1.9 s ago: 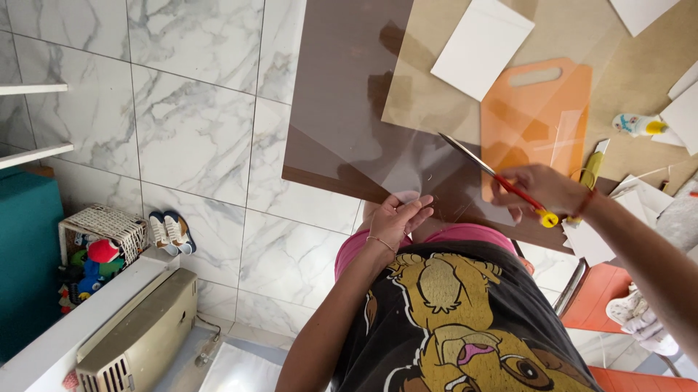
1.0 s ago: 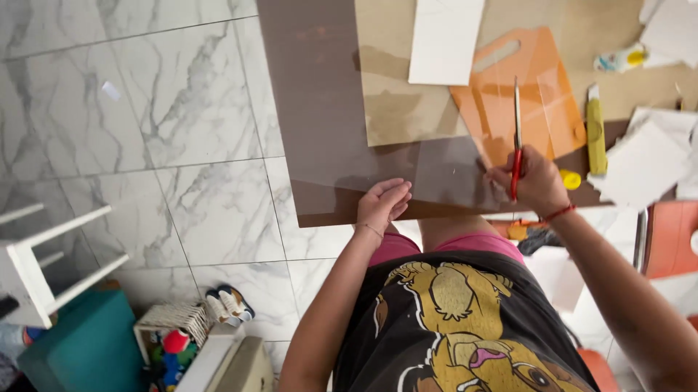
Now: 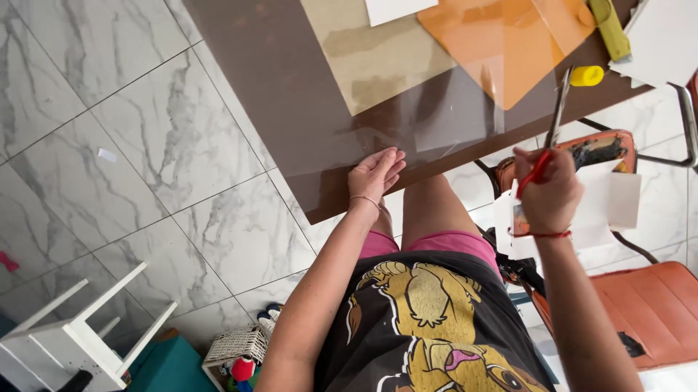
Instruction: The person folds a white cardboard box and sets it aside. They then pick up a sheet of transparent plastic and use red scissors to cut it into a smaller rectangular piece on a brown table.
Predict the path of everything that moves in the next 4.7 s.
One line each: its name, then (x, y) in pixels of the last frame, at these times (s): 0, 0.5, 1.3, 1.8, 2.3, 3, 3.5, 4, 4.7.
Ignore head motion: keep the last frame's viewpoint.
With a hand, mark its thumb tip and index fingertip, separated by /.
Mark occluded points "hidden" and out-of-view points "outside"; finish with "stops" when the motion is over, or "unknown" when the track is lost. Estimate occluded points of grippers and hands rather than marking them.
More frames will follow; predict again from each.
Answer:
red-handled scissors: (550, 142) (493, 172) (426, 182) (424, 183) (424, 179) (422, 162) (425, 154) stops
left hand: (392, 152)/(396, 148) (397, 152)/(396, 147) (400, 152)/(399, 147) (399, 154)/(399, 148) (396, 150)/(397, 147) (400, 158)/(401, 154) (402, 163)/(403, 159) stops
right hand: (517, 154)/(535, 162) (471, 198)/(472, 188) (414, 203)/(413, 202) (407, 208)/(412, 205) (412, 211)/(410, 202) (408, 190)/(409, 185) (412, 185)/(412, 179) stops

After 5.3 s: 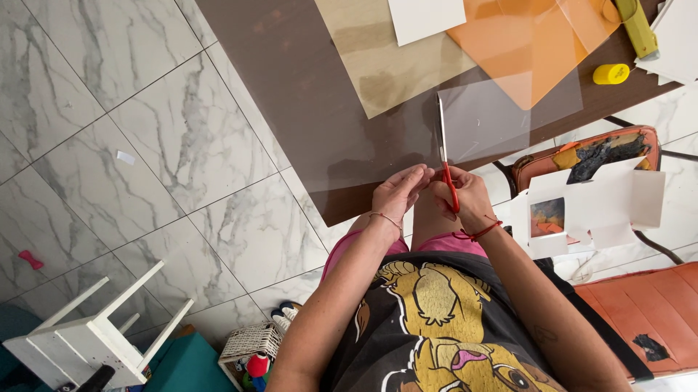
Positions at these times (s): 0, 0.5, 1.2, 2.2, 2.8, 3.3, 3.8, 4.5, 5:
red-handled scissors: (444, 156) (445, 154) (444, 154) (586, 132) (604, 135) (666, 170) (503, 161) (510, 137) (505, 137)
large transparent plastic sheet: (373, 82) (373, 82) (374, 82) (406, 60) (398, 70) (388, 77) (389, 89) (393, 92) (394, 94)
small clear plastic rectangle: (484, 117) (486, 117) (488, 116) (507, 113) (507, 116) (507, 116) (500, 124) stops
left hand: (422, 169)/(424, 164) (424, 170)/(427, 164) (424, 170)/(426, 165) (453, 165)/(456, 160) (435, 173)/(433, 170) (411, 199)/(407, 179) (425, 189)/(410, 180) (423, 185)/(411, 181) (416, 182)/(411, 179)
right hand: (432, 190)/(430, 183) (433, 187)/(431, 182) (434, 188)/(431, 184) (527, 147)/(565, 152) (546, 148)/(576, 147) (599, 168)/(624, 175) (460, 172)/(479, 171) (472, 165)/(492, 156) (467, 164)/(487, 155)

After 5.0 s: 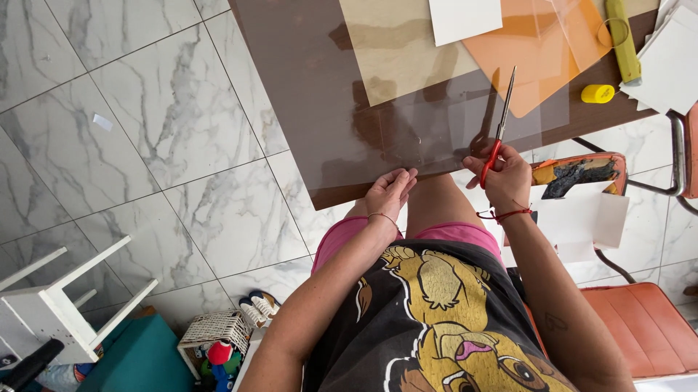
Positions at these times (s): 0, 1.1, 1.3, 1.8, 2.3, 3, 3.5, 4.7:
red-handled scissors: (498, 136) (501, 139) (514, 136) (508, 108) (495, 109) (490, 109) (471, 107) (438, 107)
large transparent plastic sheet: (398, 82) (411, 61) (417, 63) (410, 64) (403, 67) (398, 65) (397, 64) (391, 61)
small clear plastic rectangle: (493, 122) (424, 144) (426, 147) (417, 148) stops
left hand: (409, 172)/(404, 170) (431, 158)/(419, 160) (426, 163)/(415, 163) (425, 172)/(420, 168) (416, 171)/(415, 163) (415, 169)/(415, 161) (419, 169)/(419, 159) (424, 169)/(419, 157)
right hand: (461, 159)/(480, 152) (464, 165)/(484, 157) (512, 173)/(505, 157) (526, 114)/(529, 130) (516, 122)/(513, 129) (512, 130)/(514, 129) (495, 124)/(492, 130) (463, 126)/(462, 126)

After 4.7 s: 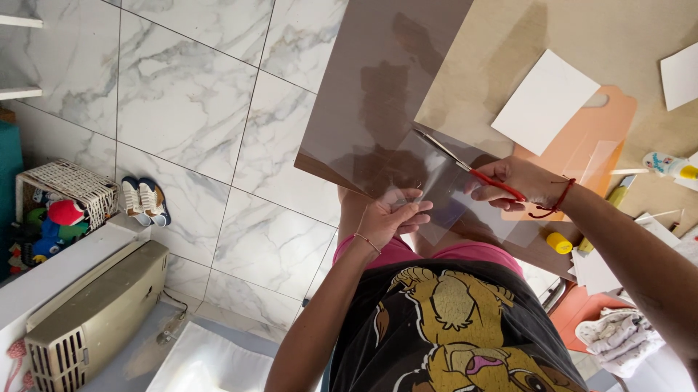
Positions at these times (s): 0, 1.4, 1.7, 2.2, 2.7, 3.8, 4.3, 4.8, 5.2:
red-handled scissors: (467, 168) (465, 163) (465, 164) (522, 194) (515, 180) (379, 246) (390, 215) stops
large transparent plastic sheet: (464, 100) (467, 98) (468, 98) (475, 97) (473, 104) (443, 122) stops
small clear plastic rectangle: (423, 181) (427, 180) (428, 180) (433, 183) (450, 183) (449, 181) stops
left hand: (417, 206)/(419, 192) (421, 206)/(424, 192) (422, 205)/(424, 192) (435, 208)/(437, 195) (382, 170)/(387, 164) (375, 173)/(375, 167) (380, 175)/(378, 170) stops
right hand: (474, 198)/(470, 197) (467, 195)/(466, 190) (468, 193)/(464, 189) (500, 224)/(502, 221) (479, 197)/(502, 204) (375, 257)/(355, 268) (370, 228)/(366, 224) (363, 225)/(363, 221) (360, 225)/(363, 222)

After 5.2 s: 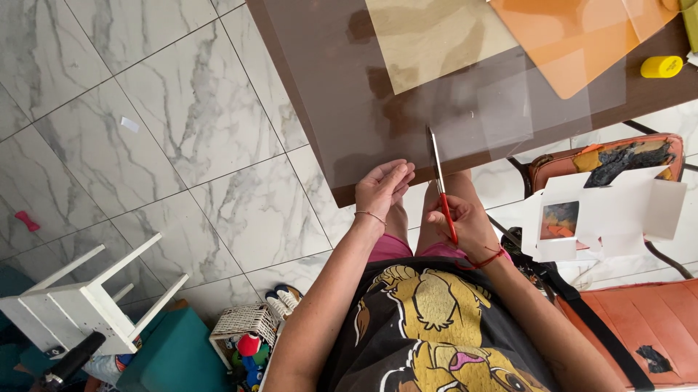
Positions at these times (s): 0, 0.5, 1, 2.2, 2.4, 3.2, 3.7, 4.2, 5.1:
red-handled scissors: (441, 187) (441, 179) (439, 174) (439, 156) (438, 156) (438, 155) (553, 139) (581, 130) (569, 135)
small clear plastic rectangle: (474, 111) (478, 110) (476, 110) (480, 115) (479, 114) (480, 114) (467, 118) (489, 118) (485, 122)
left hand: (406, 167)/(404, 160) (407, 169)/(406, 163) (407, 169)/(405, 163) (408, 173)/(409, 168) (409, 174)/(409, 167) (408, 173)/(407, 166) (396, 173)/(399, 167) (389, 176)/(389, 166) (386, 183)/(386, 170)
right hand: (425, 216)/(427, 211) (430, 209)/(426, 201) (428, 203)/(426, 197) (427, 189)/(427, 186) (426, 187)/(427, 185) (423, 184)/(424, 179) (490, 160)/(545, 152) (520, 142)/(573, 140) (521, 152)/(565, 142)

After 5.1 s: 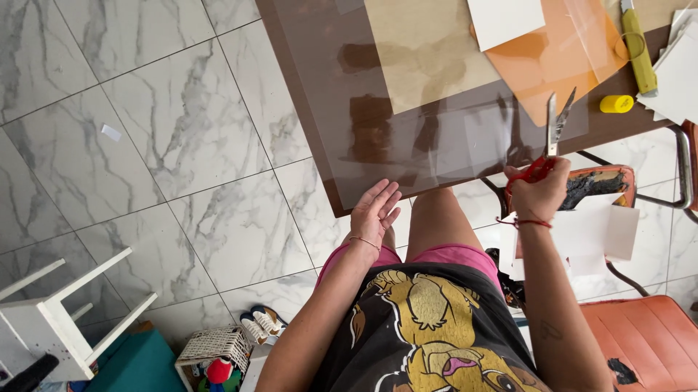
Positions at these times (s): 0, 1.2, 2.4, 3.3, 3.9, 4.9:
red-handled scissors: (548, 156) (462, 147) (449, 141) (451, 142) (453, 144) (477, 120)
large transparent plastic sheet: (425, 89) (422, 94) (424, 100) (424, 102) (426, 90) (420, 64)
small clear plastic rectangle: (474, 142) (397, 161) (389, 160) (391, 161) (391, 165) (391, 168)
right hand: (506, 170)/(544, 162) (436, 172)/(453, 161) (421, 173)/(442, 158) (425, 173)/(445, 159) (424, 176)/(445, 165) (497, 130)/(498, 137)

